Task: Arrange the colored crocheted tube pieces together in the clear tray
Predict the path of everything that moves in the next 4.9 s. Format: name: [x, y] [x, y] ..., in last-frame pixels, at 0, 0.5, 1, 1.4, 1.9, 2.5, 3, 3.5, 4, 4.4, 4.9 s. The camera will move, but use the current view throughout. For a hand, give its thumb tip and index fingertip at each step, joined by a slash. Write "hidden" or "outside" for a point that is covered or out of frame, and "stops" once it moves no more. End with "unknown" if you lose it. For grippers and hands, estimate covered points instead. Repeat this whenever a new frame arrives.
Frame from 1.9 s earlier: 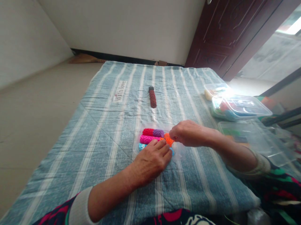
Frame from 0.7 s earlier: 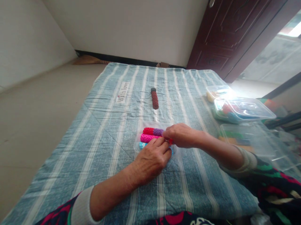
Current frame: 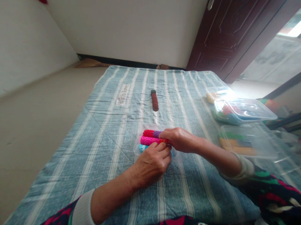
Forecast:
right hand: [165, 141]/[166, 146] [165, 141]/[157, 139] [168, 137]/[168, 140] [167, 137]/[168, 139] [170, 139]/[173, 143] [169, 139]/[171, 144] [167, 139]/[167, 145] [167, 140]/[158, 137] [171, 135]/[166, 136] [170, 147]/[176, 150] [170, 148]/[172, 151]

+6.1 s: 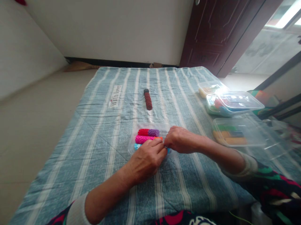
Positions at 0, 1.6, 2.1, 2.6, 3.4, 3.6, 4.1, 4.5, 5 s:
right hand: [169, 144]/[173, 151] [168, 143]/[157, 140] [163, 143]/[153, 137] [163, 138]/[155, 138] [169, 124]/[163, 124] [168, 125]/[162, 125] [164, 133]/[163, 137] unknown

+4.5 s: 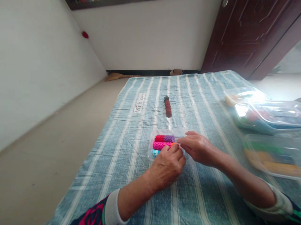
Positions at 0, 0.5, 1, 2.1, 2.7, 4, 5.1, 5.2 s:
left hand: [184, 161]/[181, 162] [180, 162]/[179, 163] [173, 150]/[174, 152] [167, 145]/[168, 147] [166, 145]/[168, 148] [168, 144]/[169, 146] [169, 147]/[169, 148] [169, 147]/[169, 148]

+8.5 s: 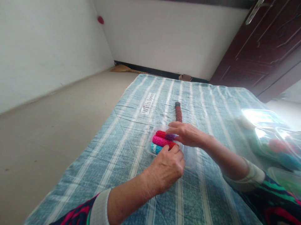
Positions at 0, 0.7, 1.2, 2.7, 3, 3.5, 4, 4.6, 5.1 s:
purple crocheted tube: [171, 137] [171, 136] [170, 136] [171, 134] [181, 135] [186, 145] [187, 143] [185, 145] [184, 146]
right hand: [174, 137]/[169, 138] [175, 137]/[171, 137] [174, 133]/[169, 136] [174, 131]/[169, 133] [183, 133]/[178, 136] [188, 142]/[182, 145] [187, 146]/[182, 143] [187, 147]/[180, 145] [184, 147]/[179, 147]

